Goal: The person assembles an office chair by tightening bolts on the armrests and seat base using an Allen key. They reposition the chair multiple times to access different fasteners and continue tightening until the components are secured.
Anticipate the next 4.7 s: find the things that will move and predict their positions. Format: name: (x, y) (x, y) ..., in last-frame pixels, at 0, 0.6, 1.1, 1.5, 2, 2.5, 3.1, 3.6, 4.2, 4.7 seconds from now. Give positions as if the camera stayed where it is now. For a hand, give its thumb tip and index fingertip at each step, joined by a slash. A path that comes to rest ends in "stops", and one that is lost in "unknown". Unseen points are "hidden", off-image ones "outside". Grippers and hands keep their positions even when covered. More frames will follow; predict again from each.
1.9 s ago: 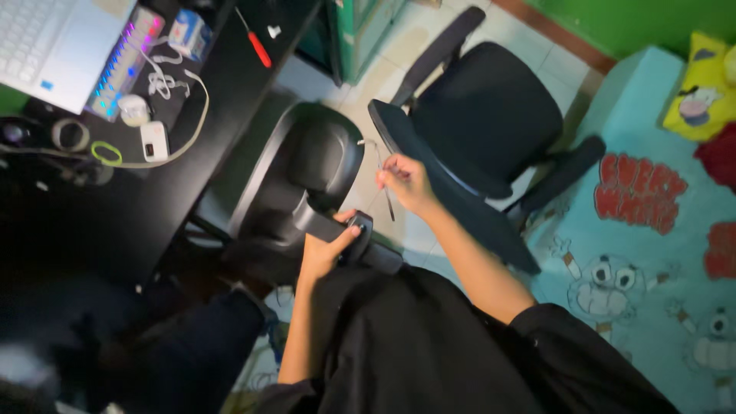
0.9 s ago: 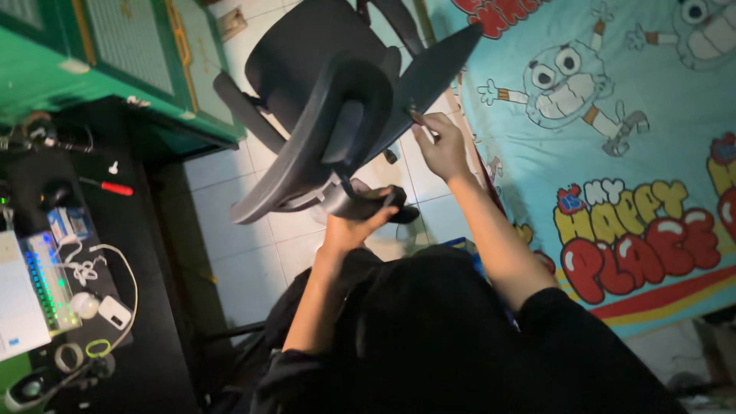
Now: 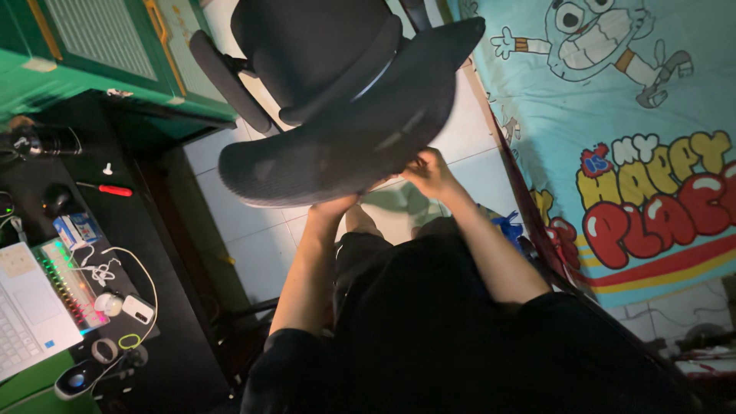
black chair headrest: (345, 144) (363, 135) (347, 134) (347, 140) (367, 140) (356, 144) (352, 155) (337, 144) (348, 147) (341, 134)
metal Allen key: (416, 163) (423, 161) (423, 152) (420, 149) (428, 147) (427, 145) (433, 142) (433, 138) (428, 138) (431, 170)
left hand: (355, 159)/(369, 148) (405, 174)/(383, 138) (402, 173)/(387, 145) (395, 171)/(386, 147) (399, 153)/(385, 140) (381, 158)/(374, 144) (389, 166)/(382, 148) (402, 159)/(398, 147) (399, 152)/(398, 137) (378, 146)/(368, 132)
right hand: (397, 172)/(395, 155) (404, 164)/(399, 148) (404, 160)/(398, 147) (401, 159)/(404, 156) (403, 157)/(400, 143) (404, 155)/(402, 136) (408, 156)/(406, 138) (408, 150)/(406, 135) (409, 149)/(405, 144) (430, 167)/(421, 163)

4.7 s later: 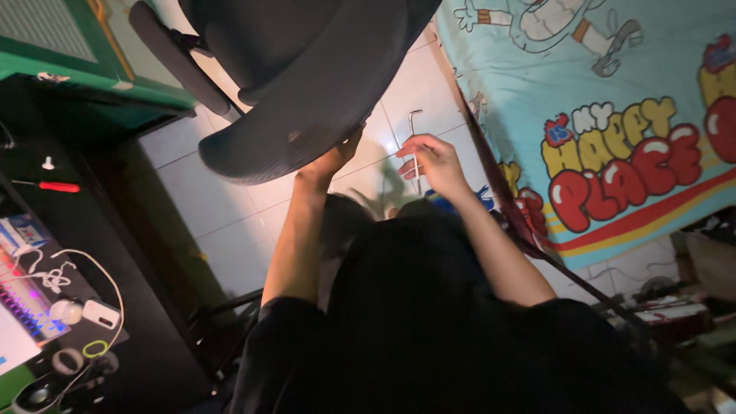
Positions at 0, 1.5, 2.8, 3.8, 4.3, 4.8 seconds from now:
black chair headrest: (322, 103) (329, 127) (328, 105) (334, 125) (344, 121) (353, 111)
metal Allen key: (415, 152) (404, 157) (397, 150) (398, 151) (405, 152) (415, 145)
black office chair: (265, 37) (265, 37) (265, 37) (265, 37) (262, 70) (259, 59)
left hand: (361, 121)/(352, 104) (369, 135)/(364, 116) (374, 138)/(363, 120) (376, 135)/(370, 117) (376, 133)/(373, 119) (377, 124)/(375, 113)
right hand: (415, 148)/(406, 143) (411, 165)/(405, 164) (402, 163)/(399, 167) (404, 154)/(405, 162) (410, 161)/(409, 160) (419, 160)/(421, 152)

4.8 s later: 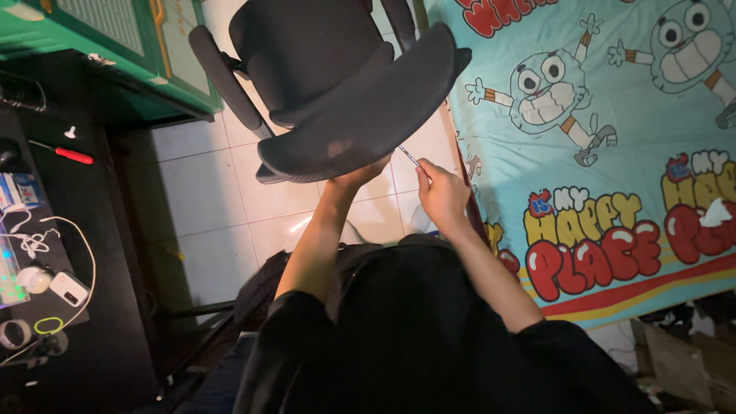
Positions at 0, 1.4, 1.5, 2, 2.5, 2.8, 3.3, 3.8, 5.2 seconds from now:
black chair headrest: (366, 123) (370, 104) (369, 109) (368, 116) (366, 116) (361, 117) (347, 112) (342, 89) (357, 76)
black office chair: (311, 63) (311, 51) (311, 51) (311, 51) (311, 51) (311, 51) (325, 50) (316, 39) (318, 28)
left hand: (387, 136)/(386, 126) (402, 141)/(397, 120) (401, 142)/(397, 121) (394, 134)/(395, 118) (396, 135)/(393, 118) (394, 138)/(393, 119) (397, 144)/(385, 118) (393, 144)/(380, 113) (393, 140)/(375, 106)
right hand: (418, 174)/(419, 167) (414, 174)/(412, 170) (418, 174)/(419, 167) (420, 167)/(420, 164) (419, 168)/(420, 168) (417, 169)/(421, 168) (402, 174)/(406, 167) (406, 157)/(406, 158) (408, 149)/(401, 160)

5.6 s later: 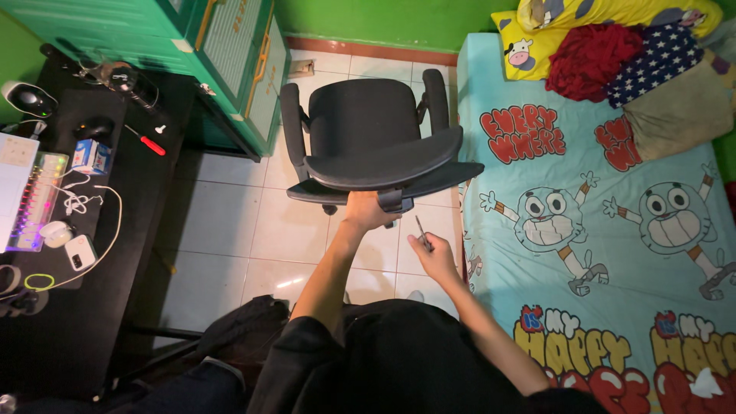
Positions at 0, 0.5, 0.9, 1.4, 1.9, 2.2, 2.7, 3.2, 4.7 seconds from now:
black chair headrest: (385, 162) (388, 166) (408, 164) (407, 161) (412, 156) stops
metal Allen key: (422, 232) (413, 202) (427, 202) (427, 206) (431, 206) (434, 213) (412, 226) stops
black office chair: (366, 122) (368, 123) (368, 120) (357, 122) (350, 124) stops
left hand: (399, 218)/(394, 185) (396, 215)/(387, 194) (373, 216)/(366, 187) (383, 222)/(368, 199) (383, 217)/(368, 197) (386, 217)/(369, 197) (387, 219)/(370, 200) (388, 219)/(373, 202) (389, 218)/(373, 208)
right hand: (408, 235)/(416, 245) (389, 208)/(400, 210) (407, 206)/(414, 205) (412, 205)/(417, 206) (413, 201)/(421, 208) (418, 209)/(421, 205) (393, 229)/(393, 230) stops

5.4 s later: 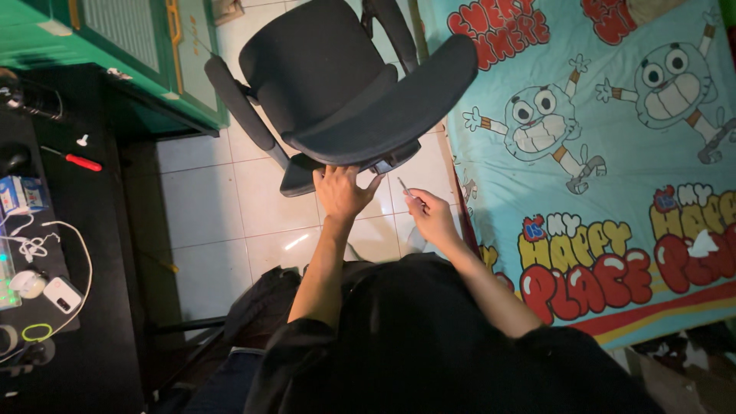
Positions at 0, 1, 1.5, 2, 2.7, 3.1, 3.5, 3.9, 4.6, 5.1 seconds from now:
metal Allen key: (409, 193) (397, 193) (399, 193) (400, 192) (397, 191) (397, 203) (393, 187) (393, 181) (396, 190) (400, 196)
black office chair: (316, 71) (316, 71) (316, 71) (316, 71) (316, 71) (316, 71) (310, 79) (305, 84) (297, 82) (297, 82)
left hand: (380, 176)/(360, 167) (380, 177)/(361, 164) (380, 178)/(362, 166) (381, 176)/(362, 167) (380, 178)/(363, 166) (381, 177)/(362, 162) (382, 177)/(363, 163) (383, 177)/(362, 165) (382, 188)/(367, 173) (404, 214)/(412, 219)
right hand: (407, 200)/(404, 194) (393, 196)/(393, 196) (394, 196)/(395, 196) (394, 194)/(395, 195) (392, 192)/(397, 193) (395, 186)/(390, 195) (392, 182)/(388, 196) (392, 180)/(390, 190) (394, 177)/(388, 186) (392, 172)/(386, 181)

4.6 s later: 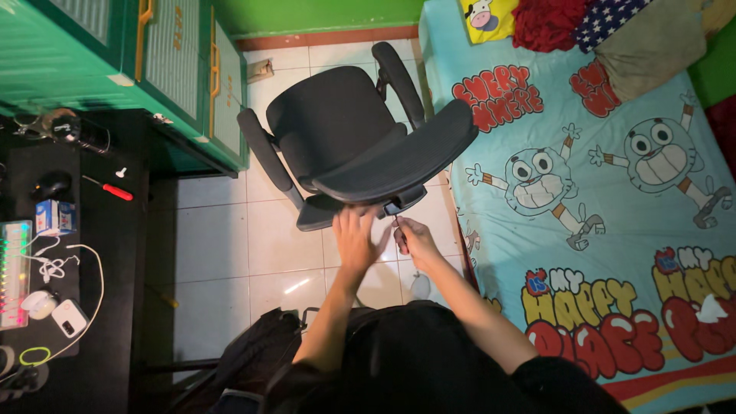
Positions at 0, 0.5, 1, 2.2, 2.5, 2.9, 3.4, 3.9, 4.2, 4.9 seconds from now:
metal Allen key: (400, 232) (404, 239) (406, 241) (412, 250) (412, 253) (408, 255) (406, 255) stops
left hand: (389, 229)/(376, 213) (406, 256)/(413, 261) (408, 255)/(414, 255) (408, 245)/(413, 244) (409, 246)/(413, 243) (407, 246)/(406, 246) (403, 241)/(408, 241) stops
right hand: (400, 220)/(393, 228) (398, 215)/(392, 222) (415, 260)/(415, 272) (429, 268)/(419, 278) (430, 267)/(419, 281) (425, 269)/(416, 291) (422, 273)/(412, 287) (419, 267)/(417, 289) stops

